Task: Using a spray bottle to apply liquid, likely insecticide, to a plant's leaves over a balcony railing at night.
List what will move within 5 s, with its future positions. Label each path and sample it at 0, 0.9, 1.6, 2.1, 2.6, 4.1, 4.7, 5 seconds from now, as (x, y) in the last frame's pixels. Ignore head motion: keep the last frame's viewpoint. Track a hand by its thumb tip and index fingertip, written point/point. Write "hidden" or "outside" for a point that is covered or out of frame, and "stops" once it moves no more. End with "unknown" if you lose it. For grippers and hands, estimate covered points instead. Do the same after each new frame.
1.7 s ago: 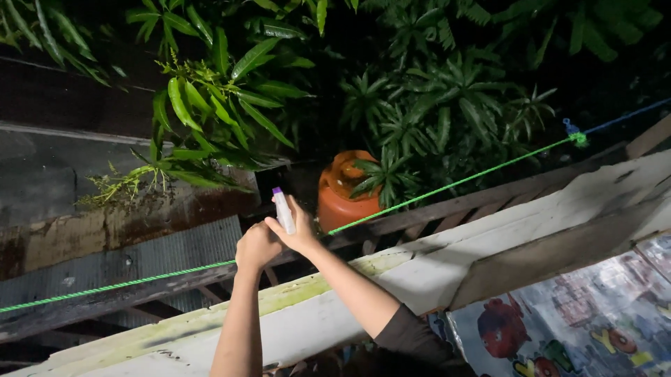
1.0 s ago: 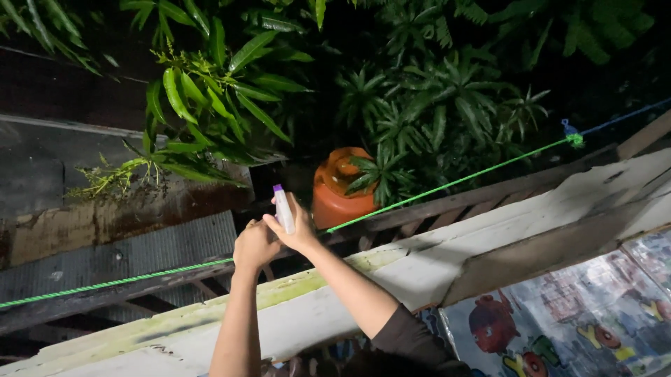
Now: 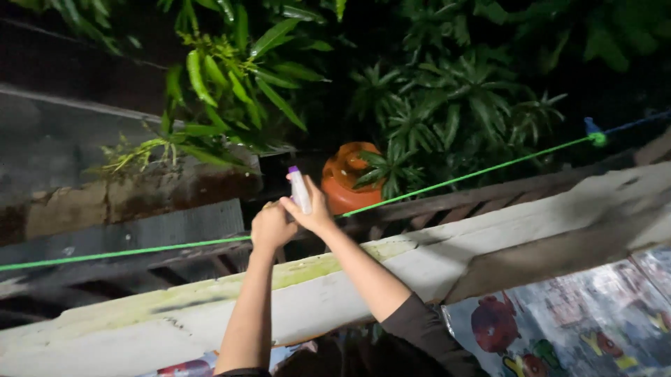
clear spray bottle with purple nozzle: (300, 195) (307, 209) (308, 202) (307, 201) (305, 206) (311, 228) (311, 204) (307, 187)
left hand: (301, 220)/(287, 213) (306, 231)/(296, 225) (306, 223)/(296, 219) (307, 222)/(295, 216) (305, 228)/(295, 223) (310, 253)/(303, 238) (308, 229)/(297, 215) (307, 211)/(292, 196)
right hand: (283, 199)/(290, 178) (289, 212)/(295, 192) (289, 207)/(295, 186) (289, 203)/(295, 187) (287, 209)/(293, 193) (289, 233)/(297, 213) (292, 205)/(302, 188) (287, 191)/(297, 170)

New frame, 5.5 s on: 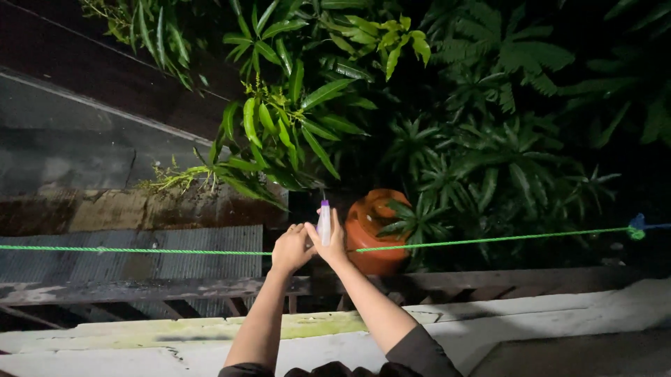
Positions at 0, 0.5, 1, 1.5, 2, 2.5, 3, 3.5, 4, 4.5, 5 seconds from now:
clear spray bottle with purple nozzle: (324, 227) (323, 235) (328, 266) (331, 279) (332, 266) (329, 246) (327, 238) (327, 254) (332, 275) (330, 262) (326, 241)
left hand: (319, 247)/(311, 233) (322, 255)/(311, 242) (324, 292)/(312, 277) (329, 303)/(315, 283) (329, 290)/(318, 276) (328, 269)/(318, 257) (322, 257)/(315, 249) (320, 271)/(313, 268) (327, 299)/(315, 285) (324, 286)/(316, 275) (320, 264)/(315, 255)
right hand: (305, 224)/(321, 209) (304, 233)/(319, 218) (306, 263)/(324, 247) (308, 279)/(318, 265) (311, 269)/(321, 251) (313, 246)/(321, 230) (311, 237)/(319, 216) (310, 252)/(319, 235) (312, 275)/(323, 257) (312, 263)/(324, 247) (310, 242)/(320, 227)

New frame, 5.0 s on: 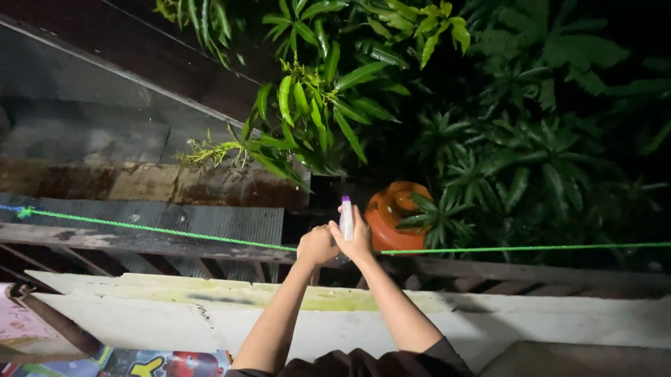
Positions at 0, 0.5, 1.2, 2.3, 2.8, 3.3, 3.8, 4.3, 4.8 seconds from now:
clear spray bottle with purple nozzle: (346, 224) (349, 217) (344, 207) (315, 214) (287, 230) (290, 243) (296, 240) (291, 243) (290, 243)
left hand: (339, 246)/(334, 237) (338, 235)/(333, 225) (342, 227)/(331, 219) (301, 240)/(299, 226) (276, 251)/(272, 247) (284, 265)/(278, 255) (290, 267)/(280, 255) (289, 268)/(275, 261) (287, 268)/(273, 264)
right hand: (330, 223)/(341, 210) (332, 209)/(348, 197) (330, 203)/(339, 193) (296, 210)/(311, 196) (270, 232)/(280, 212) (271, 243)/(282, 222) (274, 239)/(291, 224) (270, 242)/(287, 226) (269, 242)/(286, 225)

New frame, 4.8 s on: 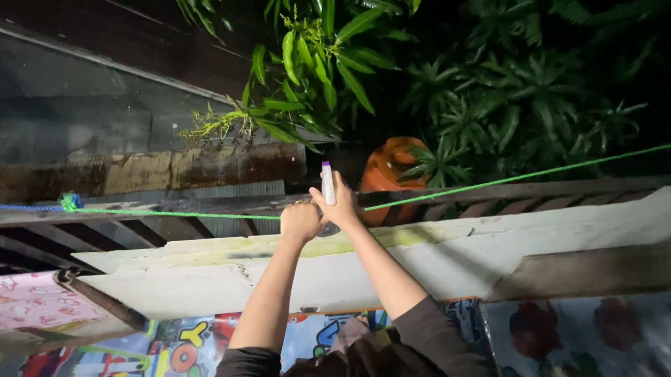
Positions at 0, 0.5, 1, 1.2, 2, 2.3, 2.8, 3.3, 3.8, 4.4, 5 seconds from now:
left hand: (330, 212)/(312, 213) (330, 210)/(313, 207) (332, 204)/(318, 191) (329, 203)/(315, 192) (326, 215)/(311, 204) (329, 219)/(313, 208) (329, 219)/(314, 205) (339, 225)/(318, 205) (325, 216)/(316, 206) stops

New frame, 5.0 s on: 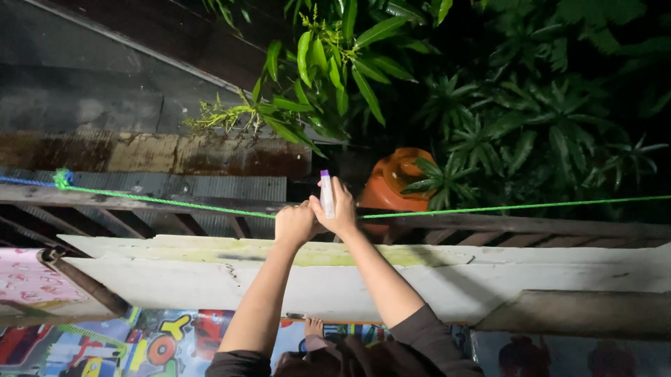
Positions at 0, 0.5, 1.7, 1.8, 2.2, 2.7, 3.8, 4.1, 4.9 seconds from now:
clear spray bottle with purple nozzle: (327, 199) (325, 193) (258, 192) (248, 189) (217, 197) (232, 203) (242, 199) (249, 193) (256, 183)
left hand: (315, 219)/(312, 210) (327, 228)/(310, 212) (259, 208)/(252, 208) (243, 207)/(246, 206) (223, 216)/(210, 210) (232, 232)/(221, 221) (241, 231)/(233, 217) (241, 224)/(236, 210) (233, 217)/(231, 196)
right hand: (312, 198)/(320, 183) (307, 196)/(313, 177) (237, 186)/(246, 172) (230, 183)/(240, 172) (195, 186)/(206, 176) (207, 197)/(211, 184) (219, 189)/(224, 181) (222, 180)/(233, 169) (240, 175)/(252, 161)

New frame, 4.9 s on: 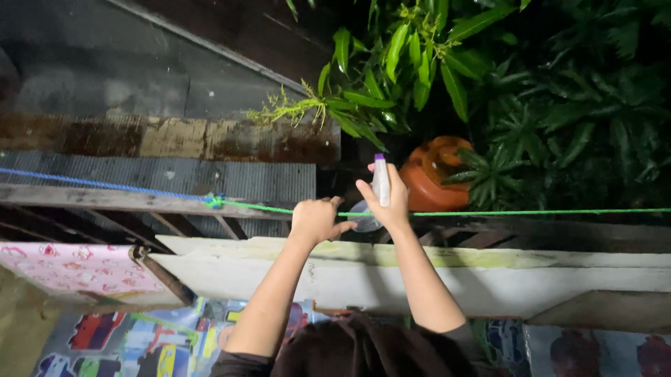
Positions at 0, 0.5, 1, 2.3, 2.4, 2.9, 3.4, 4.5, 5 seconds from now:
clear spray bottle with purple nozzle: (377, 192) (383, 202) (384, 206) (418, 221) (431, 223) (478, 185) (460, 189) (451, 195) (450, 200)
left hand: (352, 226)/(340, 202) (349, 232)/(340, 211) (349, 243)/(335, 224) (337, 240)/(321, 232) (374, 250)/(361, 224) (468, 213)/(450, 197) (458, 211)/(441, 206) (446, 215)/(431, 210) (446, 223)/(424, 217)
right hand: (360, 183)/(373, 169) (366, 189)/(374, 180) (367, 194)/(374, 188) (400, 209)/(411, 195) (410, 210)/(420, 196) (461, 182)/(473, 167) (441, 186)/(451, 168) (429, 200)/(442, 177) (429, 202)/(439, 192)

